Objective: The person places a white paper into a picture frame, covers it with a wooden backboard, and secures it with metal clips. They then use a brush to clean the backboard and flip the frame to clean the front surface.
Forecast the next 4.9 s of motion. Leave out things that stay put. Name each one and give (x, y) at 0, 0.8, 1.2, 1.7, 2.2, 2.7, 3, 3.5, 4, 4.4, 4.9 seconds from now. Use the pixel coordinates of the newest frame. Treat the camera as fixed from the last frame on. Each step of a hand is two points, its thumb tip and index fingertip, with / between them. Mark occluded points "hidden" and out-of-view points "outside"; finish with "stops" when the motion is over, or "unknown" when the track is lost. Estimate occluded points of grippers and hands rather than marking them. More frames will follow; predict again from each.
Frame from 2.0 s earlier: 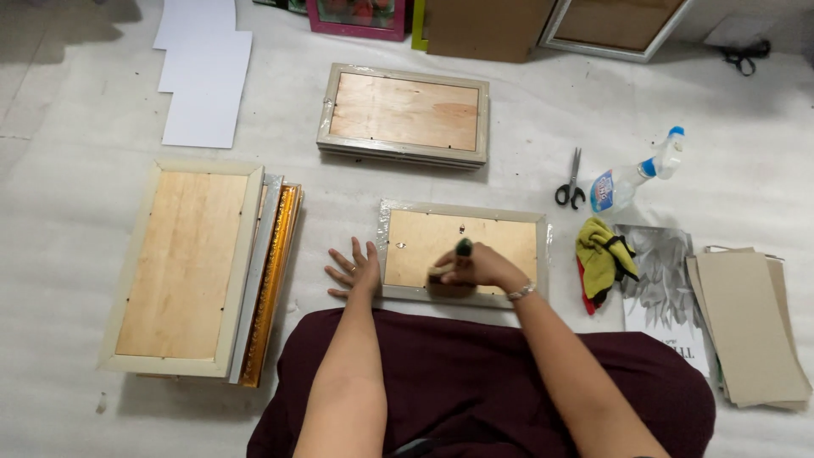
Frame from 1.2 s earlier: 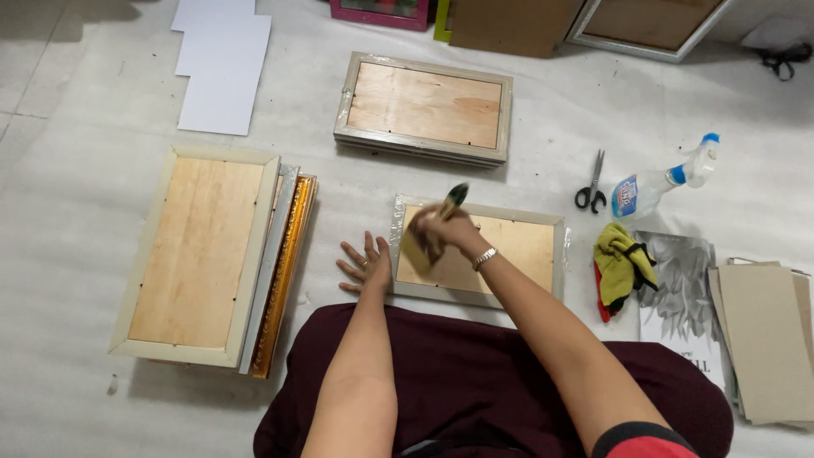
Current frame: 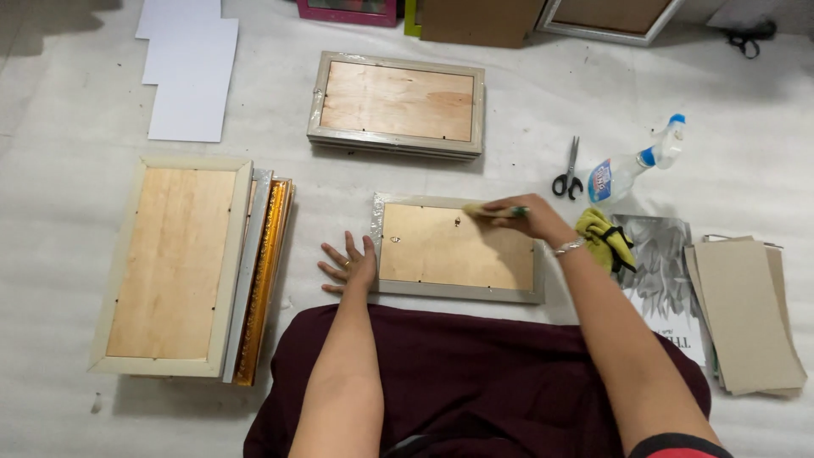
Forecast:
wide paintbrush with green-tipped handle: (491, 212) (406, 210) (550, 211) (549, 190) (501, 199) (443, 243) (442, 200) (433, 175) (404, 218) (402, 253) (398, 199)
right hand: (493, 223)/(485, 207) (407, 221)/(400, 205) (544, 221)/(541, 204) (533, 194)/(534, 175) (485, 200)/(485, 186) (429, 250)/(423, 233) (432, 207)/(426, 191) (425, 182)/(422, 168) (385, 219)/(387, 208) (385, 254)/(384, 247) (373, 191)/(381, 181)

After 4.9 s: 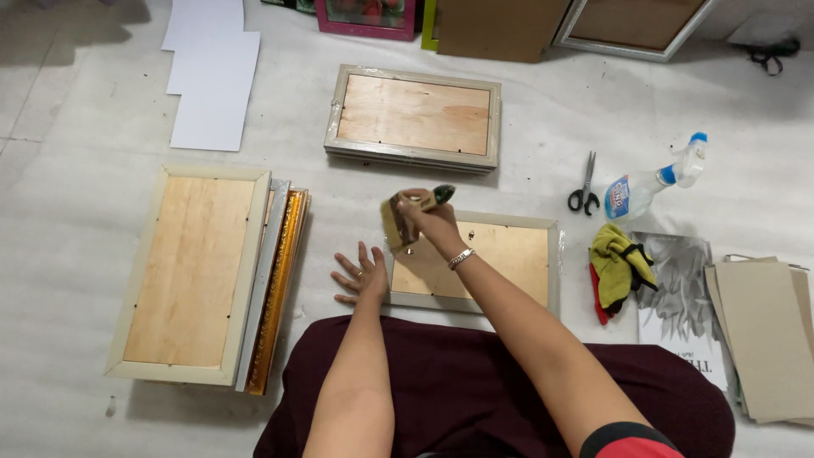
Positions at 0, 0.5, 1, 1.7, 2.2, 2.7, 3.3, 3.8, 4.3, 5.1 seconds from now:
wide paintbrush with green-tipped handle: (413, 214) (571, 251) (471, 255) (563, 274) (421, 282) (592, 282) (578, 236) (497, 283) (464, 271) (430, 281)
right hand: (389, 206)/(398, 196) (562, 238)/(568, 233) (462, 256)/(462, 246) (538, 267)/(560, 259) (407, 280)/(407, 264) (582, 287)/(590, 273) (571, 235)/(585, 230) (495, 281)/(497, 268) (463, 268)/(466, 256) (430, 282)/(429, 268)

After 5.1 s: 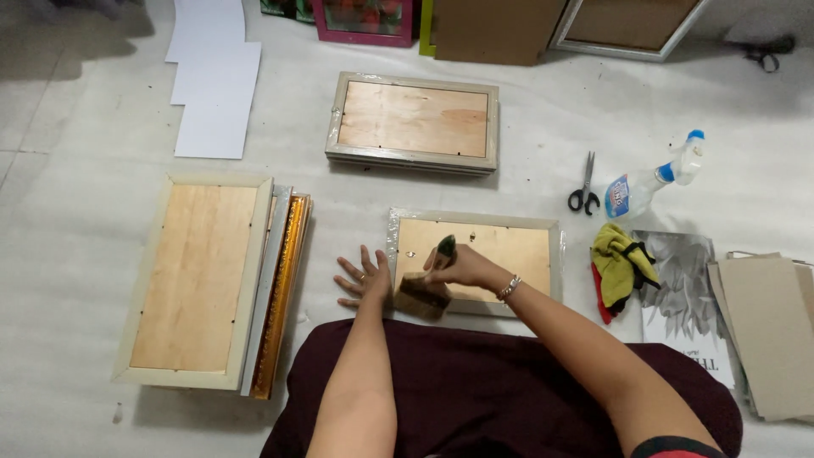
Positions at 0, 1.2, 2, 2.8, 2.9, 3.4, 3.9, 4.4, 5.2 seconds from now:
wide paintbrush with green-tipped handle: (429, 281) (420, 273) (460, 226) (423, 254) (423, 256) (523, 262) (431, 279) (583, 274) (603, 254)
right hand: (429, 282)/(427, 268) (413, 267)/(416, 259) (455, 224)/(461, 214) (422, 252)/(427, 236) (407, 251)/(416, 239) (514, 260)/(523, 248) (417, 280)/(421, 260) (572, 273)/(581, 257) (597, 247)/(605, 241)

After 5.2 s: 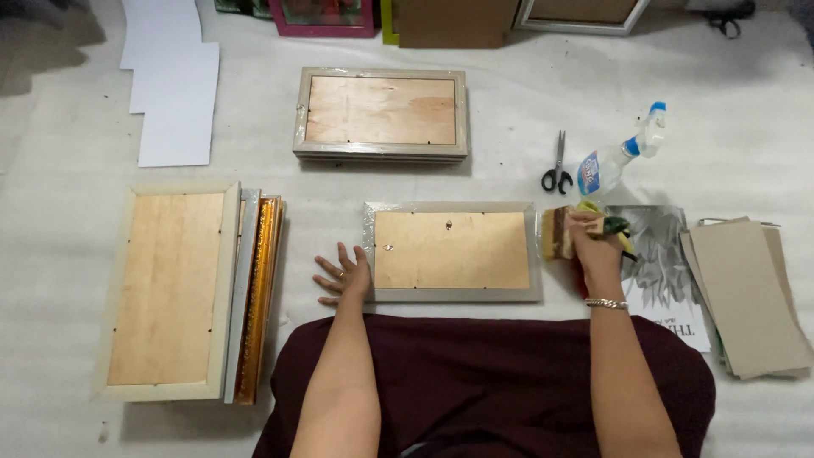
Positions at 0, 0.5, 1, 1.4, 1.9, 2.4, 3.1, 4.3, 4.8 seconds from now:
wide paintbrush with green-tipped handle: (576, 230) (550, 174) (520, 146) stops
beige picture frame with gold trim and wooden backboard: (452, 251) (452, 251) (452, 251) (452, 251) (452, 251) (449, 249) (460, 221) (457, 244) (456, 244)
left hand: (355, 246)/(337, 247) (355, 246)/(335, 246) (358, 245)/(336, 246) (358, 243)/(336, 245) (360, 242)/(336, 243) (365, 246)/(346, 242) (361, 225)/(356, 214) (358, 242)/(363, 252) (367, 243)/(364, 257)
right hand: (569, 223)/(576, 217) (552, 182)/(553, 169) (497, 172)/(494, 161) (509, 188)/(512, 169) (533, 245)/(548, 228) (515, 248)/(539, 225) (561, 219)/(569, 200) (546, 239)/(545, 242) (539, 239)/(538, 245)

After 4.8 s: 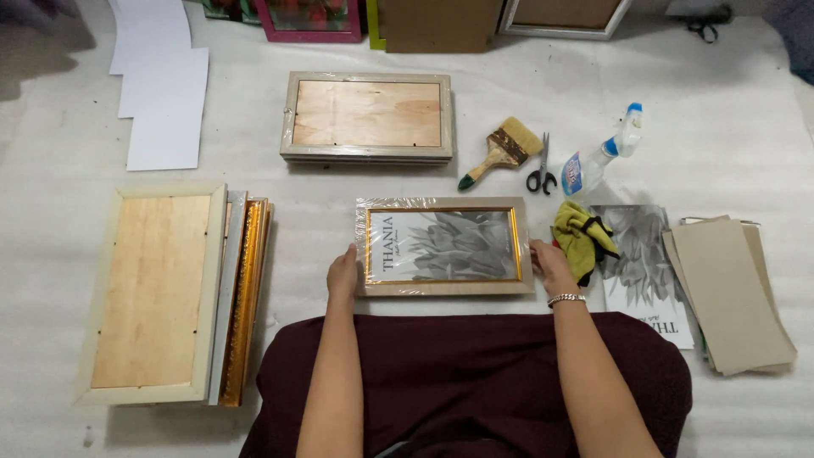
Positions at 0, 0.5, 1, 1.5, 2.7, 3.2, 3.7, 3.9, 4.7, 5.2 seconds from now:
wide paintbrush with green-tipped handle: (501, 151) (501, 151) (501, 151) (501, 151) (524, 143) (557, 233) (547, 241) (525, 270) (549, 194) (479, 258)
left hand: (356, 246)/(354, 259) (357, 244)/(352, 257) (359, 246)/(353, 258) (361, 249)/(354, 260) (355, 246)/(324, 245) stops
right hand: (527, 240)/(526, 246) (525, 239)/(526, 244) (521, 242)/(526, 247) (519, 247)/(527, 249) (523, 155)/(525, 153) (564, 216)/(574, 212) (539, 238)/(535, 229) (510, 260)/(509, 258) (538, 188)/(535, 174) (472, 268)/(475, 258)

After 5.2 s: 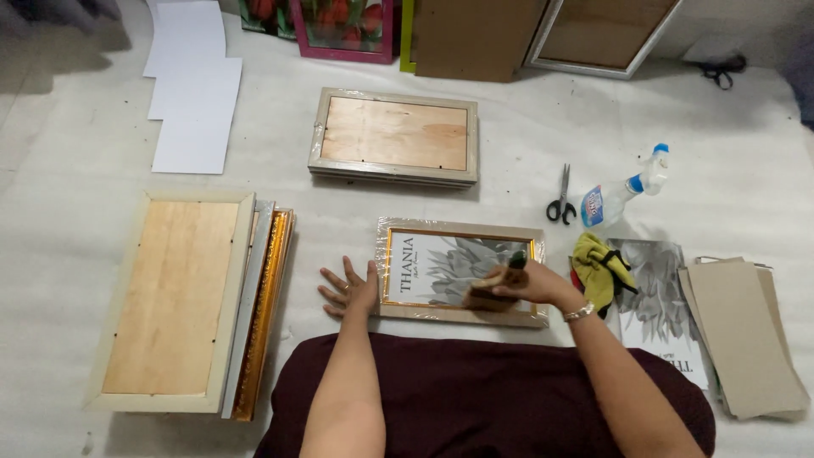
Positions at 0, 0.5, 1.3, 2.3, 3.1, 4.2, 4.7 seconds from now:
wide paintbrush with green-tipped handle: (497, 285) (415, 227) (395, 228) (547, 229) (451, 266) (422, 241) (417, 200)
right hand: (493, 295)/(495, 285) (409, 234)/(413, 230) (388, 239)/(380, 225) (532, 232)/(534, 219) (445, 273)/(437, 256) (411, 245)/(410, 232) (406, 205)/(415, 200)

